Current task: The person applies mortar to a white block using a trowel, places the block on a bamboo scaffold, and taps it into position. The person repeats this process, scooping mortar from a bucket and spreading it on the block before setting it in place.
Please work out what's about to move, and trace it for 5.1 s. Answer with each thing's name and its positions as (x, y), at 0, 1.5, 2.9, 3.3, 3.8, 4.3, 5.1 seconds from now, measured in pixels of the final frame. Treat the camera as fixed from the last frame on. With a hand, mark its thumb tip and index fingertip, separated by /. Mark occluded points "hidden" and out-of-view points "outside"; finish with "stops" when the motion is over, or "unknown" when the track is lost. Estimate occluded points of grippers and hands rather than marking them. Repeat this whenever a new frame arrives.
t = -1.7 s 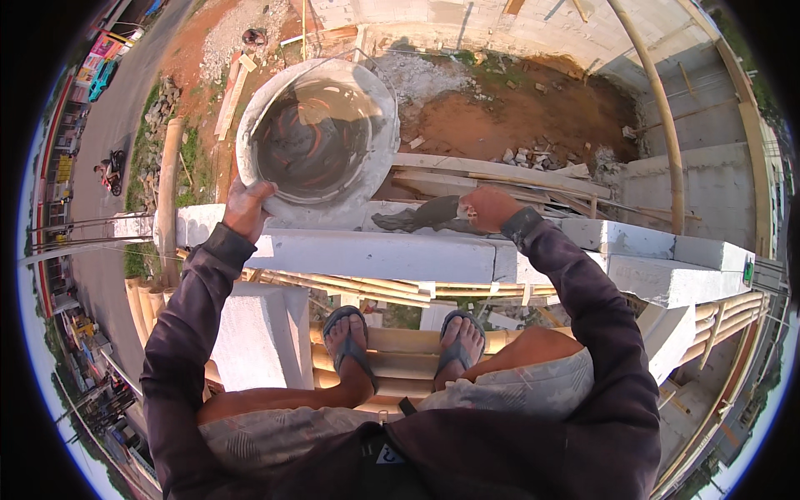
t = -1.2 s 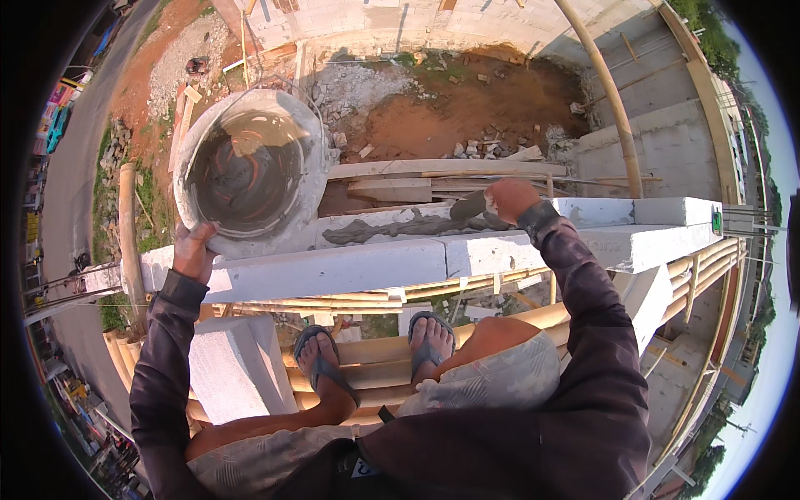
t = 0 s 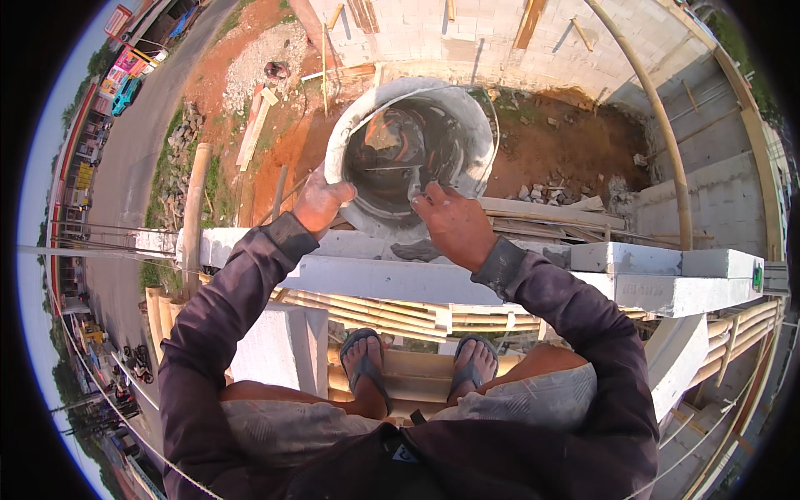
mortar bucket: (409, 155) (414, 154) (414, 154) (396, 157) (413, 159) (410, 165) (446, 166)
round-bladed trowel: (414, 185) (595, 281) (628, 255) (637, 248) (649, 255) (642, 244) (529, 198)
left hand: (351, 193)/(357, 157) (362, 185)/(370, 156) (364, 180)/(370, 152) (344, 187)/(349, 159) (362, 184)/(371, 156) (357, 189)/(367, 161) (391, 192)/(400, 159)
right hand: (432, 217)/(421, 197) (595, 321)/(600, 314) (652, 255)/(656, 266) (662, 236)/(667, 233) (678, 245)/(678, 248) (666, 219)/(669, 221) (578, 210)/(576, 202)

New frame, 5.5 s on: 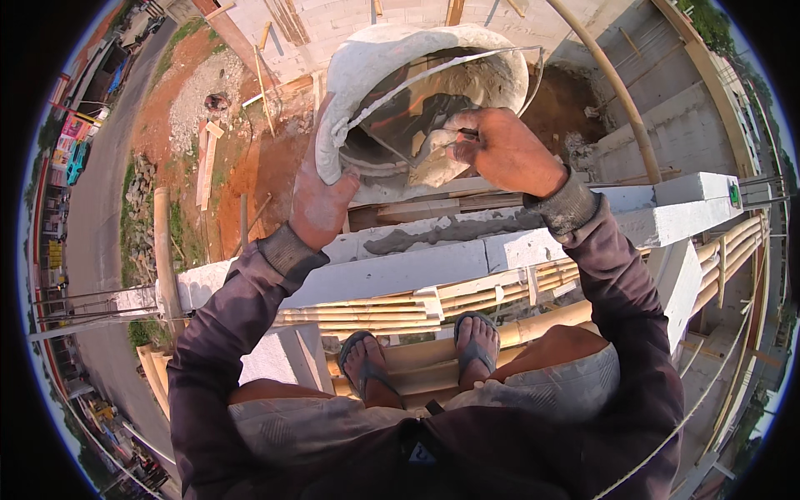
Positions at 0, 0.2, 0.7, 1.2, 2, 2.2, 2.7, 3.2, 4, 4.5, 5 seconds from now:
mortar bucket: (419, 106) (410, 90) (406, 66) (408, 60) (318, 132) (312, 141) (302, 158) (299, 167) (312, 159) (323, 146) (365, 118)
round-bladed trowel: (435, 152) (436, 105) (429, 62) (448, 55) (568, 202) (578, 195) (544, 204) (552, 203) (613, 182) (592, 173) (435, 112)
left hand: (349, 180)/(338, 110) (336, 170)/(327, 88) (369, 133)/(346, 67) (354, 117)/(346, 86) (277, 183)/(275, 160) (272, 194)/(267, 170) (258, 212)/(257, 198) (253, 223)/(253, 213) (264, 210)/(263, 193) (281, 197)/(280, 168) (319, 178)/(319, 150)
right hand: (459, 146)/(454, 131) (463, 111)/(468, 103) (456, 82)/(458, 80) (496, 87)/(496, 66) (582, 180)/(582, 182) (598, 180)/(600, 178) (562, 195)/(565, 190) (559, 184)/(558, 180) (625, 165)/(633, 167) (611, 163)/(617, 166) (448, 132)/(451, 118)

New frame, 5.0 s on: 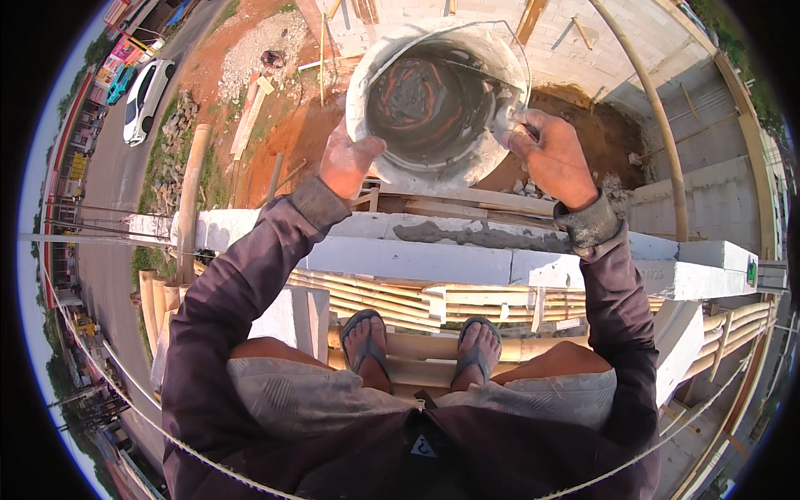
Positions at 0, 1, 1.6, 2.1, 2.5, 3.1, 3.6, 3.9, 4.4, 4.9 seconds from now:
mortar bucket: (435, 105) (446, 88) (432, 24) (435, 73) (296, 112) (281, 125) (367, 97) (473, 124) (592, 152) (752, 214)
round-bladed trowel: (502, 117) (466, 82) (482, 60) (440, 118) (454, 172) (422, 219) (553, 217) (609, 218) (621, 201) (758, 235)
left hand: (377, 149)/(382, 123) (392, 127)/(393, 52) (365, 97)/(350, 30) (364, 124)/(364, 56) (266, 153)/(262, 135) (245, 175)/(244, 162) (311, 136)/(313, 116) (425, 116)/(432, 100) (516, 128)/(524, 124) (730, 168)/(720, 158)
right hand: (511, 138)/(515, 127) (483, 93)/(490, 93) (496, 98)/(509, 85) (467, 107)/(450, 130) (477, 173)/(484, 186) (441, 221)/(442, 214) (568, 224)/(572, 219) (623, 235)/(624, 240) (649, 219)/(653, 216) (645, 406)/(646, 402)

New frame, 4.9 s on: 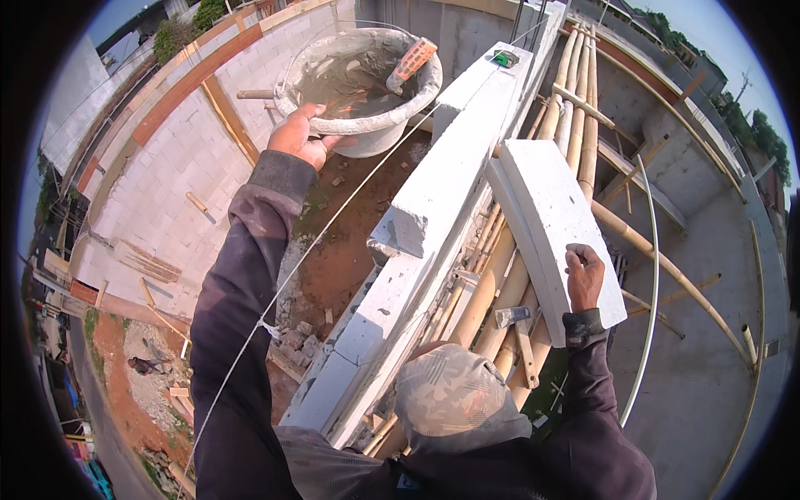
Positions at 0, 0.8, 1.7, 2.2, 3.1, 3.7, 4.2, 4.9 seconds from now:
mortar bucket: (358, 90) (477, 89) (488, 74) (488, 74) (488, 74) (488, 74) (488, 74) (519, 74)
round-bladed trowel: (402, 72) hidden hidden (502, 48) (502, 48) (502, 48) (502, 48) (541, 71)
white concrete block: (560, 225) (560, 225) (560, 225) (533, 258) (583, 196) (576, 167) (597, 177) (556, 171)
left hand: (320, 103)/(318, 106) (444, 43)/(440, 44) (540, 258)/(516, 252) (497, 293)/(483, 282) (497, 271)/(484, 221) (547, 234)/(504, 152) (547, 240)/(513, 164) (512, 239)/(506, 190)
right hand: (571, 255)/(569, 250) (608, 298)/(619, 296) (613, 309)/(610, 320) (564, 312)/(548, 320) (569, 255)/(578, 222) (557, 274)/(565, 233) (550, 80)/(546, 78) (570, 92)/(570, 96)

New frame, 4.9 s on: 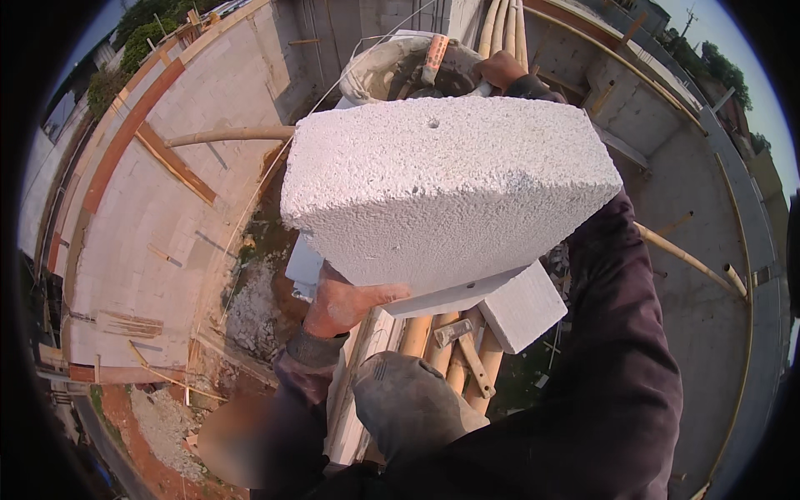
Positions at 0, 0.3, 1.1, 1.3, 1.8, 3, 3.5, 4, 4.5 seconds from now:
mortar bucket: (410, 72) (546, 213) (537, 252) stops
round-bladed trowel: (431, 65) (463, 117) (526, 255) (539, 231) (533, 260) (483, 289) (511, 444) (560, 414) (557, 250)
white concrete block: (444, 206) (416, 196) (376, 180) (366, 184) (375, 176) (438, 212) (454, 216) (434, 216) (403, 188)
left hand: (401, 299)/(388, 243) (387, 288)/(376, 243) (358, 283)/(340, 248) (337, 285)/(327, 259) (342, 282)/(325, 236) (417, 280)/(373, 193) (423, 268)/(375, 189) (415, 273)/(370, 196) (375, 277)/(365, 252)
right hand: (475, 77)/(477, 80) (557, 207)/(558, 207) (539, 237)/(541, 237) (550, 238)/(552, 237) (549, 265)/(550, 262) (494, 295)/(535, 272) (515, 392)/(539, 380) (638, 359)/(579, 360) (565, 264)/(569, 262)

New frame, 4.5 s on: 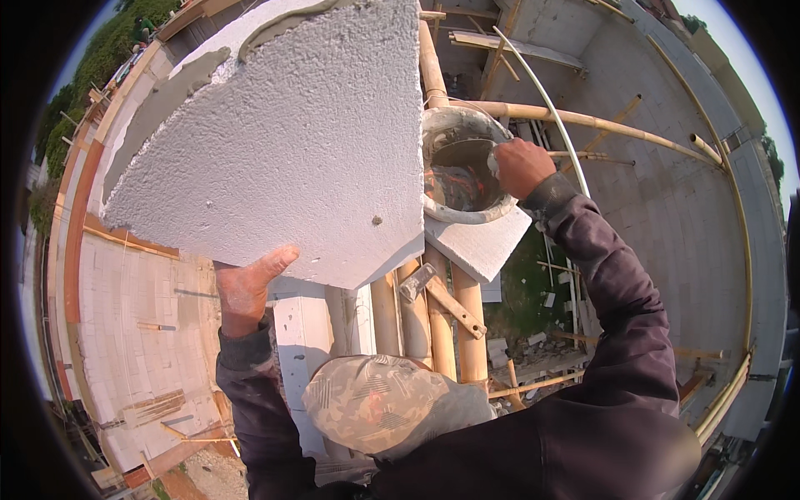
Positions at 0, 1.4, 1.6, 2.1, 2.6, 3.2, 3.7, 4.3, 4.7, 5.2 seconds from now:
round-bladed trowel: (481, 155) (467, 184) (472, 177) outside outside (377, 14) (471, 117) (463, 190) (458, 184) (470, 179)
white concrete block: (288, 156) (266, 166) (268, 157) (311, 168) (325, 166) (319, 162) (270, 164) (246, 174) (249, 169) (253, 170)
left hand: (286, 255)/(268, 233) (271, 277)/(255, 262) (277, 273)/(249, 241) (307, 251)/(274, 201) (312, 247)/(253, 182) (311, 248)/(261, 190) (278, 271)/(253, 237) (247, 292)/(220, 262) (247, 293)/(219, 258) (246, 282)/(220, 258)
right hand: (503, 169)/(507, 165) (479, 178)/(493, 180) (492, 165)/(503, 174) (648, 38)/(611, 32) (572, 24)/outside (425, 39)/(410, 11) (509, 141)/(507, 127) (481, 177)/(481, 176) (482, 186)/(485, 182) (478, 174)/(486, 186)

